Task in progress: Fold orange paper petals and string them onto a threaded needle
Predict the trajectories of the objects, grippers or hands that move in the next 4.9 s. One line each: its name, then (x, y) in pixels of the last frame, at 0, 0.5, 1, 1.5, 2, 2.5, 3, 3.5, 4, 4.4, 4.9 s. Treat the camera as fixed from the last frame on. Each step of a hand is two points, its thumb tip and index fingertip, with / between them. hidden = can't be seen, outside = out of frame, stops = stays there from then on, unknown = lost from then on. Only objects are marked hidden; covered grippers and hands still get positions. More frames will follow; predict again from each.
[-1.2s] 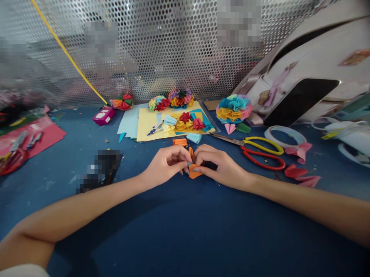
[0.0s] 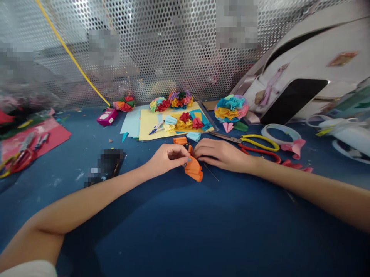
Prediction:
bunch of folded orange paper petals: (194, 170) (188, 164) (189, 164) (192, 170) (193, 175) (187, 176) (189, 173) (193, 174) stops
threaded metal needle: (214, 175) (209, 174) (198, 183) (197, 158) (197, 161) (194, 161) (193, 159) hidden hidden hidden hidden
left hand: (191, 160)/(190, 161) (188, 155)/(188, 155) (187, 155)/(189, 157) (191, 160)/(193, 160) (195, 164)/(194, 166) (192, 163)/(193, 168) (193, 164)/(188, 164) (197, 171)/(191, 164) (193, 167)/(195, 169) (197, 171)/(194, 170) (196, 171)/(193, 171)
right hand: (201, 158)/(197, 162) (209, 156)/(208, 164) (204, 172)/(203, 176) (204, 156)/(203, 160) (203, 159)/(204, 164) (201, 160)/(203, 164) (200, 157)/(198, 159) (198, 162)/(197, 167) (198, 163)/(198, 167) (195, 166)/(198, 168) (198, 164)/(200, 168)

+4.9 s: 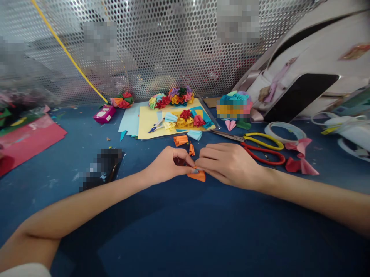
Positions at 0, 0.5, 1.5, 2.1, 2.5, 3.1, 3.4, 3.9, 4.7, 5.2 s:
bunch of folded orange paper petals: (197, 175) (197, 177) (198, 177) (198, 175) (200, 173) (197, 163) (200, 160) (201, 164) (200, 175) (207, 202)
left hand: (198, 172)/(195, 172) (195, 168)/(198, 171) (193, 170)/(196, 171) (193, 168)/(197, 170) (195, 167)/(198, 170) (185, 162)/(188, 163) (189, 164)/(188, 164) (195, 167)/(194, 164) (195, 169)/(196, 170) (206, 193)/(204, 191)
right hand: (200, 164)/(202, 169) (200, 165)/(203, 166) (202, 168)/(203, 170) (204, 164)/(205, 170) (208, 155)/(217, 160) (201, 168)/(197, 159) (202, 159)/(197, 158) (202, 162)/(196, 161) (204, 160)/(198, 159) (198, 148)/(190, 149)

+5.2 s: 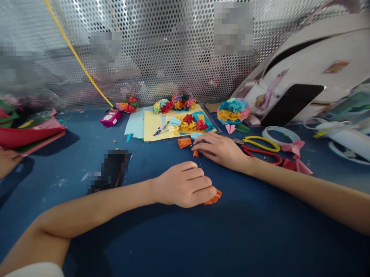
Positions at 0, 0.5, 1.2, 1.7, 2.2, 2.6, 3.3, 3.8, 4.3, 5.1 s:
bunch of folded orange paper petals: (213, 198) (201, 176) (199, 172) (198, 172) (197, 172) (202, 174) (209, 178) (208, 180) (207, 179) (206, 184)
single folded orange paper petal: (195, 152) (215, 150) (203, 171) (198, 171) (196, 171) (201, 168) (208, 166) (207, 168) (207, 166) (205, 177)
left hand: (212, 189)/(210, 188) (197, 170)/(195, 170) (191, 169)/(194, 169) (191, 166)/(198, 167) (191, 166)/(198, 167) (195, 169)/(198, 169) (201, 169)/(213, 167) (211, 175)/(201, 171) (207, 168)/(205, 166) (208, 171)/(207, 178)
right hand: (202, 149)/(194, 151) (214, 152)/(215, 149) (212, 170)/(207, 171) (212, 173)/(200, 173) (211, 174)/(197, 173) (208, 167)/(202, 163) (205, 168)/(214, 170) (205, 171)/(215, 175) (206, 171)/(214, 173) (205, 176)/(214, 177)

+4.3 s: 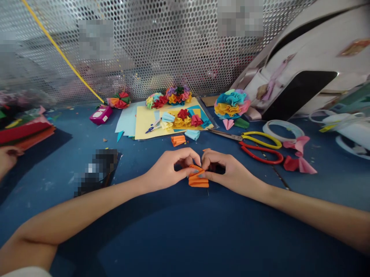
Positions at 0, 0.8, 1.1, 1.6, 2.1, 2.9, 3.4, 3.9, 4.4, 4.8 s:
bunch of folded orange paper petals: (199, 182) (198, 187) (200, 187) (197, 191) (199, 191) (198, 189) (201, 188) (201, 191) stops
single folded orange paper petal: (197, 169) (194, 182) (196, 180) (197, 178) (196, 180) (197, 175) (197, 178) stops
left hand: (198, 169)/(197, 167) (199, 174)/(198, 181) (191, 176)/(199, 180) (200, 181)/(198, 179) (192, 179)/(200, 182) (199, 175)/(201, 172) (199, 174)/(202, 175) stops
right hand: (199, 172)/(207, 174) (198, 177)/(207, 179) (201, 177)/(209, 180) (200, 181)/(208, 182) (201, 181)/(208, 183) (193, 179)/(204, 178) (195, 178)/(211, 178) stops

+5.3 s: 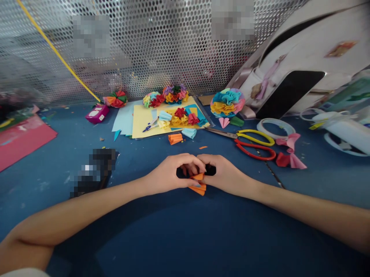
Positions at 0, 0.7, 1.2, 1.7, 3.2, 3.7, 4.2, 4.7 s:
bunch of folded orange paper petals: (199, 189) (196, 190) (195, 179) (196, 179) (198, 180) stops
single folded orange paper petal: (199, 177) (197, 176) (193, 168) (194, 169) hidden hidden hidden hidden
left hand: (202, 185)/(204, 174) (197, 177)/(202, 176) (192, 170)/(195, 162) (192, 170)/(192, 160) (186, 171)/(197, 161) stops
right hand: (195, 178)/(202, 175) (190, 180)/(202, 177) (195, 168)/(202, 170) (196, 167)/(196, 168) (197, 168)/(199, 172) stops

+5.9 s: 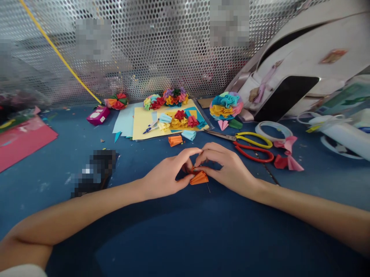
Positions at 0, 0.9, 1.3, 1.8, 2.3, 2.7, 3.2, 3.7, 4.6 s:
bunch of folded orange paper petals: (199, 178) (195, 175) (187, 165) (188, 168) (188, 167) (191, 167) (190, 171) (187, 168) (195, 177)
threaded metal needle: (209, 189) (209, 189) (208, 182) (207, 182) (210, 163) (213, 143) (201, 150) (200, 162) hidden
left hand: (191, 176)/(202, 154) (191, 166)/(192, 163) (183, 158)/(188, 160) (185, 159)/(190, 162) (185, 159)/(190, 163) (186, 161)/(189, 162) (187, 164)/(190, 164) (181, 160)/(188, 163) (192, 171)/(197, 171)
right hand: (197, 164)/(199, 169) (196, 160)/(198, 166) (208, 167)/(206, 172) (209, 162)/(203, 167) (208, 165)/(204, 171) (213, 152)/(216, 156) (203, 159)/(206, 162) (211, 158)/(208, 162) (207, 166)/(205, 169)

